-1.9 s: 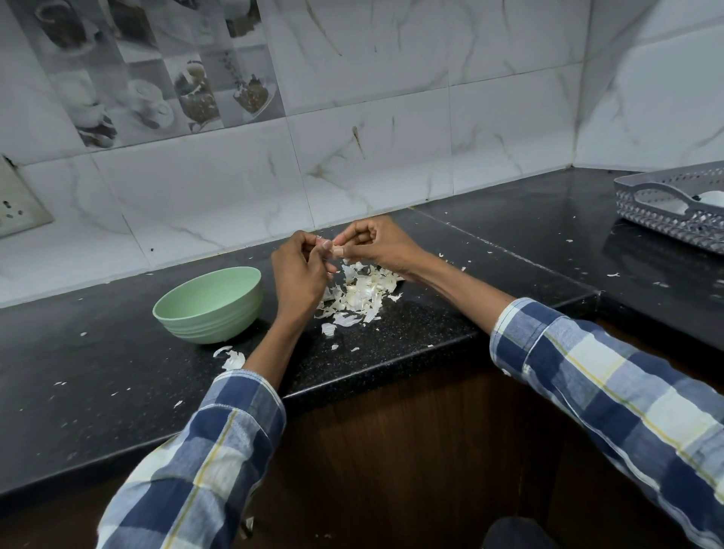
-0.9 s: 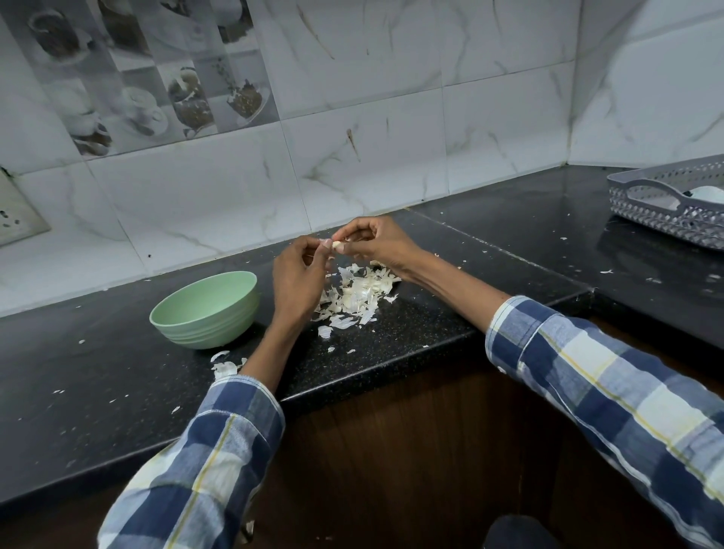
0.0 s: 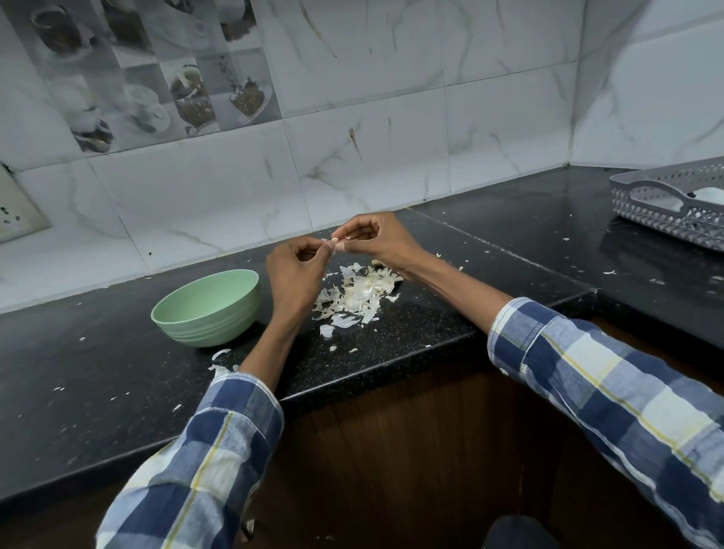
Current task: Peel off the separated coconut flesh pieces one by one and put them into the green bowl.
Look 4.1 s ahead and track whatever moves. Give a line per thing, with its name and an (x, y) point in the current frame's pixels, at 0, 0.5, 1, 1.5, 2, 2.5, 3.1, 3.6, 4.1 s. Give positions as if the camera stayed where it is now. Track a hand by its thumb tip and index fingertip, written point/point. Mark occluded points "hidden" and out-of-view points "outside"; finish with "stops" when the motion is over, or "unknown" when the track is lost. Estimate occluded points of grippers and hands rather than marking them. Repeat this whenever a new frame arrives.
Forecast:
left hand: (331, 239)/(332, 243) (335, 240)/(327, 238) (335, 244)/(334, 246) (331, 247)/(329, 251) (314, 246)/(326, 254) (338, 248)/(333, 258) (342, 239)/(330, 235) (327, 240)/(333, 246) (332, 241)/(329, 249)

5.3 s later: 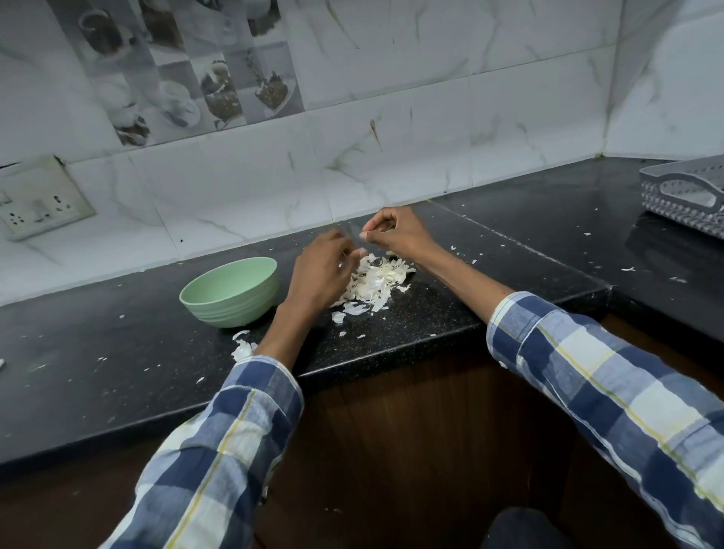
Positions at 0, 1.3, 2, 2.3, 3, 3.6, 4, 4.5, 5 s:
left hand: (365, 252)/(356, 260) (278, 306)/(287, 318) (328, 239)/(345, 259) (363, 253)/(361, 256) (354, 258)/(359, 262) (358, 271)/(370, 265) (373, 263)/(368, 265) (374, 256)/(366, 256) (355, 248)/(352, 255)
right hand: (362, 240)/(367, 233) (313, 252)/(305, 253) (391, 249)/(387, 246) (383, 280)/(378, 267) (377, 244)/(380, 251) (391, 261)/(386, 253) (391, 273)/(390, 270) (381, 255)/(384, 254) (376, 248)/(381, 252)

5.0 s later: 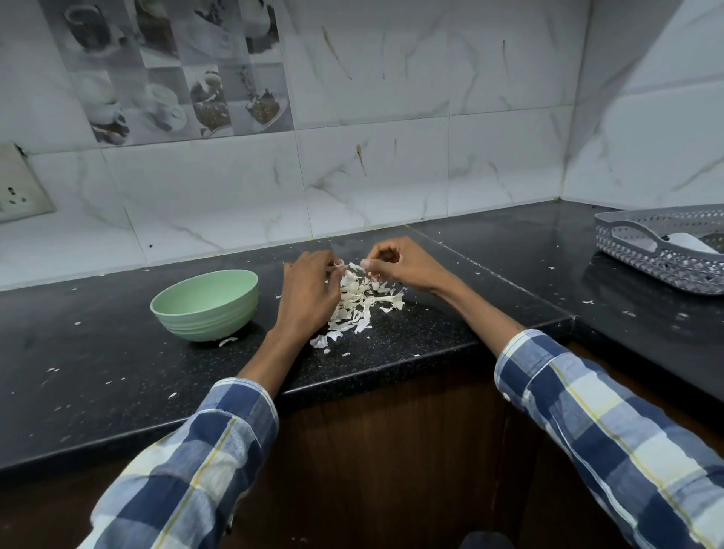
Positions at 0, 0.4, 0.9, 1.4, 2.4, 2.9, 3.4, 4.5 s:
left hand: (343, 266)/(339, 273) (354, 271)/(345, 273) (356, 285)/(348, 287) (373, 291)/(361, 287) (319, 278)/(332, 271) (341, 260)/(340, 258) (331, 259)/(326, 257) (330, 261)/(334, 266)
right hand: (363, 268)/(367, 272) (359, 274)/(359, 268) (376, 282)/(379, 278) (369, 272)/(366, 267) (396, 268)/(398, 265) (353, 254)/(351, 251) (340, 261)/(340, 255) (344, 261)/(338, 257)

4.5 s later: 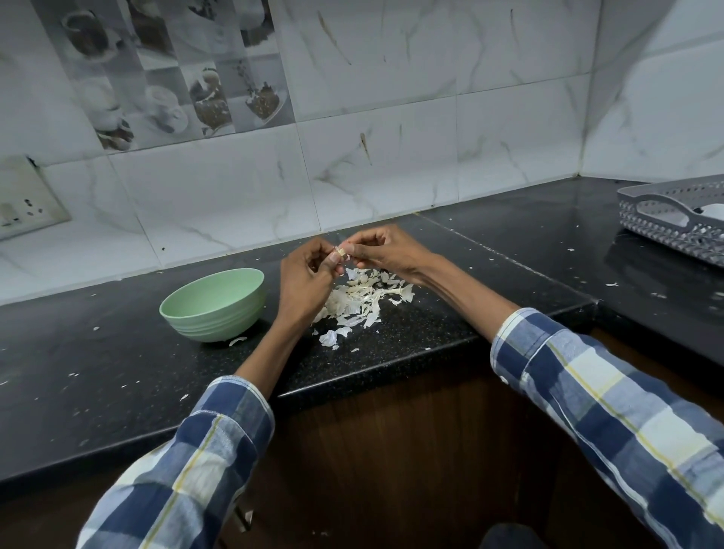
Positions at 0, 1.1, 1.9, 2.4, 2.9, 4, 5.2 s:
left hand: (335, 254)/(339, 260) (340, 252)/(341, 262) (338, 250)/(335, 279) (339, 250)/(335, 263) (327, 237)/(328, 262) (334, 246)/(333, 248) (335, 242)/(335, 248)
right hand: (350, 254)/(343, 251) (347, 249)/(340, 248) (348, 244)/(344, 242) (347, 250)/(347, 248) (334, 248)/(340, 260) (343, 253)/(344, 256) (339, 247)/(342, 240)

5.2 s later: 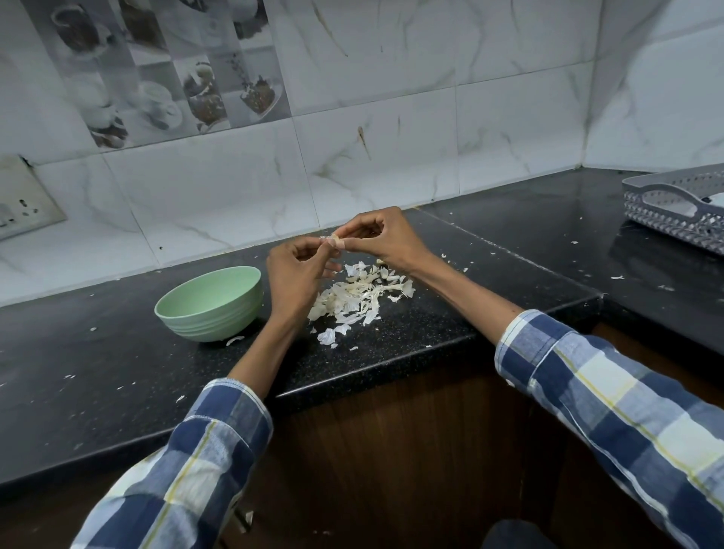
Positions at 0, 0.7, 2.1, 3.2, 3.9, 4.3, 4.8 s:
right hand: (337, 243)/(339, 236) (338, 247)/(336, 240) (340, 243)/(341, 249) (345, 229)/(342, 233) (337, 246)/(339, 242) stops

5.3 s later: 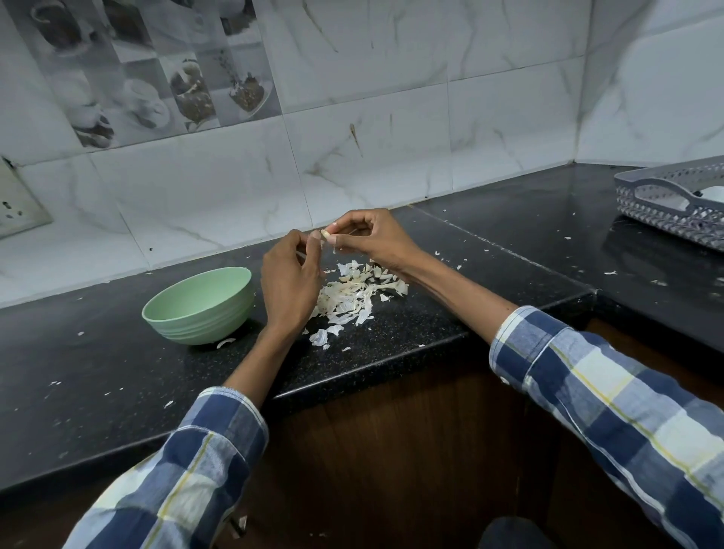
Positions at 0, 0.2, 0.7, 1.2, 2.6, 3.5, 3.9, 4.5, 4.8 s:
left hand: (316, 231)/(319, 249) (326, 246)/(317, 239) stops
right hand: (330, 242)/(331, 234) (332, 243)/(335, 234) (335, 248)/(337, 234) (331, 244)/(336, 235) (333, 246)/(340, 241) (341, 229)/(336, 233) (328, 244)/(335, 245) stops

